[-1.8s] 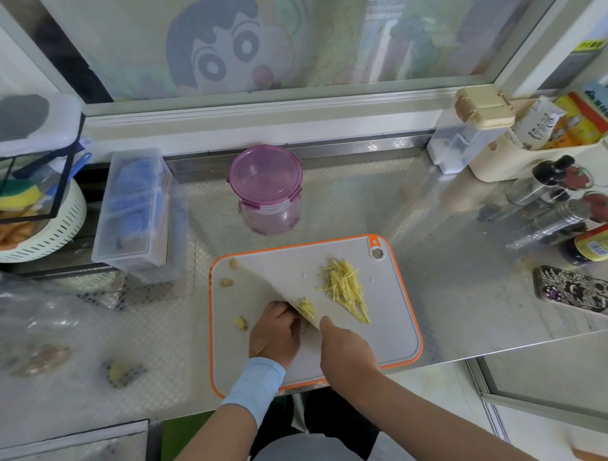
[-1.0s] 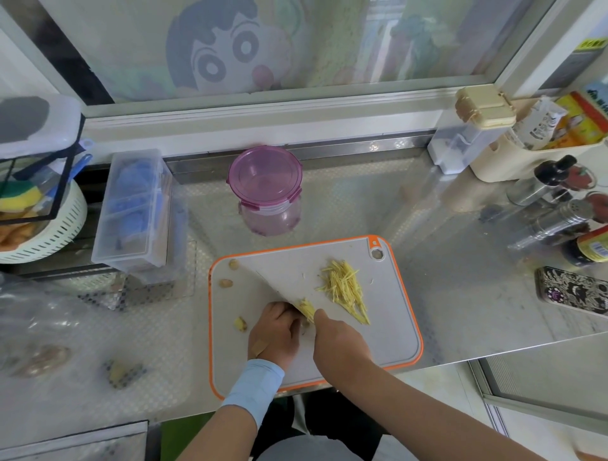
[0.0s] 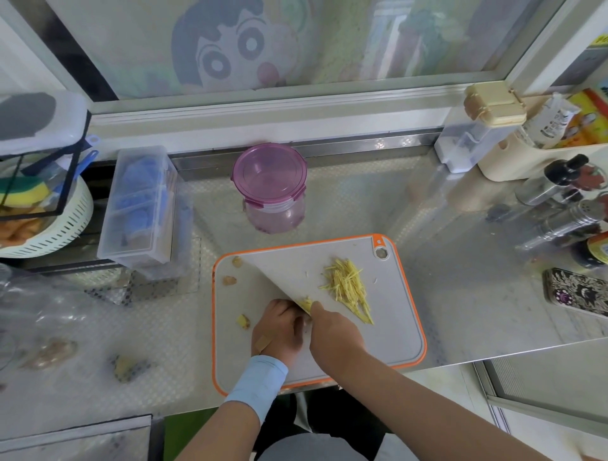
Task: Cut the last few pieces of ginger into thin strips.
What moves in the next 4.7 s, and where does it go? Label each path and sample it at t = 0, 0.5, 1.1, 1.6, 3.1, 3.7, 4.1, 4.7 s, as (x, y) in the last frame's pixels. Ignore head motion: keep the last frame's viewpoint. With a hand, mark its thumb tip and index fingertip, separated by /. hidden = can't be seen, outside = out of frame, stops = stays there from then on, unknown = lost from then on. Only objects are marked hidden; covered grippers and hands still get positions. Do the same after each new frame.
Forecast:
steel kitchen knife: (281, 289) (287, 295) (286, 294) (287, 294) (288, 287) (287, 285) (294, 295) (284, 292)
right hand: (325, 331)/(317, 316) (334, 341)/(325, 330) (332, 338)/(323, 325) (332, 340)/(324, 329) (322, 324)/(318, 318) (320, 321)/(315, 315) (327, 333)/(323, 324) (322, 328)/(316, 318)

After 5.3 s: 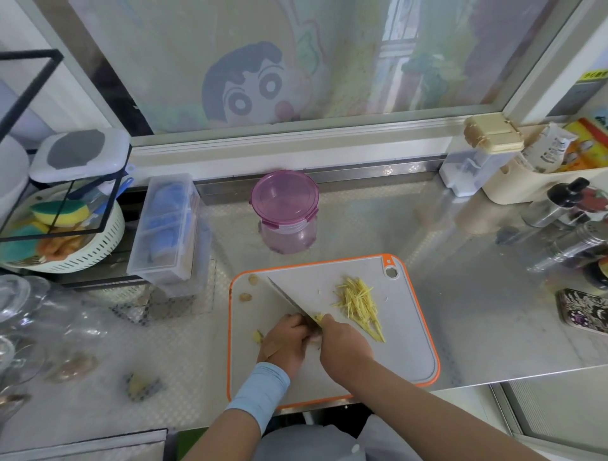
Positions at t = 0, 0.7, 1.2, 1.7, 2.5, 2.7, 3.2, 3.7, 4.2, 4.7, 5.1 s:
steel kitchen knife: (297, 306) (294, 308) (290, 308) (295, 312) (304, 327) (305, 326) (304, 327) (300, 323) (291, 317) (291, 313) (299, 323)
right hand: (331, 340)/(326, 330) (333, 343)/(327, 334) (329, 342)/(323, 328) (336, 348)/(329, 334) (350, 366)/(339, 357) (349, 365)/(338, 355) (349, 362)/(337, 354) (345, 358)/(334, 349) (333, 350)/(324, 333) (329, 344)/(323, 331) (343, 357)/(333, 344)

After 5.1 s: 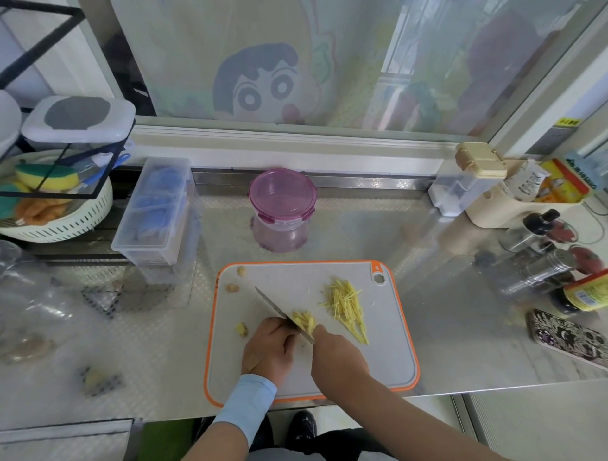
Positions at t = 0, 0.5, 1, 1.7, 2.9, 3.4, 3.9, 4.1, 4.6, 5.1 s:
steel kitchen knife: (287, 317) (284, 307) (289, 306) (287, 305) (289, 318) (279, 309) stops
right hand: (328, 355)/(319, 341) (321, 340)/(315, 330) (323, 338)/(318, 334) (326, 334)/(322, 331) (336, 360)/(324, 344) (322, 349)/(313, 329) (318, 346)/(309, 322) (327, 352)/(315, 327) (321, 349)/(311, 328) (322, 351)/(312, 334)

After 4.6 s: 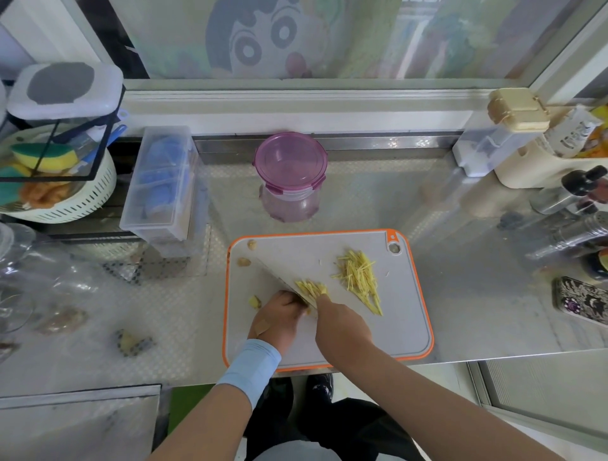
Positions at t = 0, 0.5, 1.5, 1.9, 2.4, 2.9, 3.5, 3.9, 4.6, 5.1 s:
steel kitchen knife: (288, 286) (287, 287) (290, 290) (296, 297) (294, 297) (290, 293) (290, 294) (284, 288) (288, 293) (293, 297)
right hand: (334, 323)/(324, 301) (335, 324)/(324, 307) (334, 327)/(324, 306) (345, 337)/(333, 315) (342, 338)/(329, 312) (336, 329)/(325, 307) (337, 332)/(326, 306) (328, 323)/(319, 304) (336, 330)/(324, 305) (340, 333)/(329, 312)

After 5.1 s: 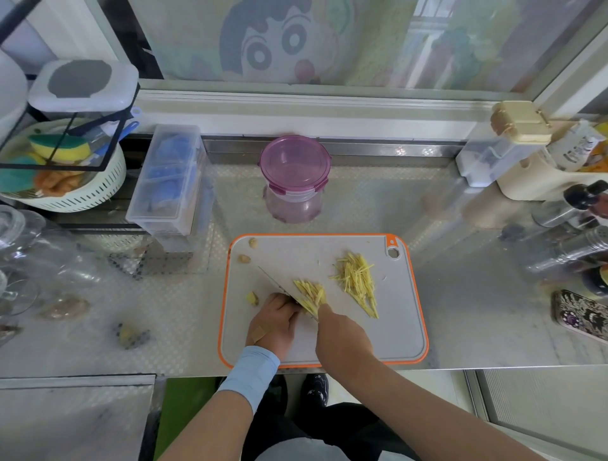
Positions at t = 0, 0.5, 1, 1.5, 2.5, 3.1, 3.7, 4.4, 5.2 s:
steel kitchen knife: (290, 295) (283, 287) (281, 288) (287, 292) (284, 293) (284, 292) (283, 289) (285, 291) (318, 268)
right hand: (335, 333)/(324, 312) (325, 324)/(317, 307) (323, 323)/(316, 305) (329, 329)/(321, 306) (323, 330)/(318, 312) (324, 330)/(319, 309) (322, 325)/(317, 310) (324, 325)/(319, 314) (345, 297)/(344, 302)

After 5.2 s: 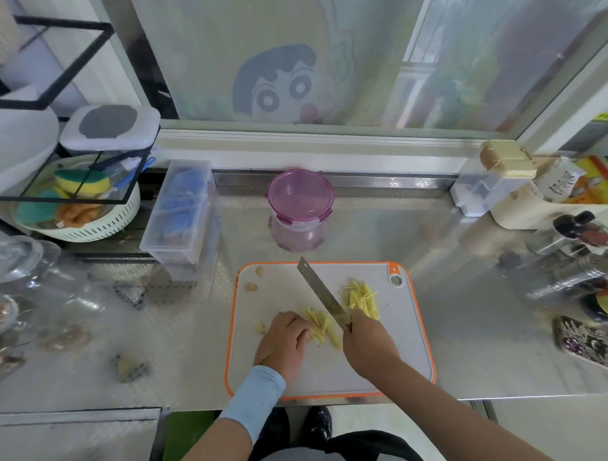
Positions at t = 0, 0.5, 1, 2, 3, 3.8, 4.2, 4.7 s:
steel kitchen knife: (325, 296) (331, 300) (326, 297) (322, 319) (321, 316) (311, 308) stops
small bunch of ginger slices: (319, 326) (329, 332) stops
left hand: (303, 328)/(307, 333) (323, 331)/(328, 313) (315, 332)/(323, 324) (312, 341)/(327, 324) (316, 337)/(326, 325) (316, 338)/(325, 326) (320, 329)/(326, 323) (316, 331)/(325, 323)
right hand: (352, 325)/(352, 330) (358, 331)/(356, 327) (355, 324)/(354, 323) (363, 345)/(351, 338) (368, 348)/(359, 343) (353, 335)/(348, 334) stops

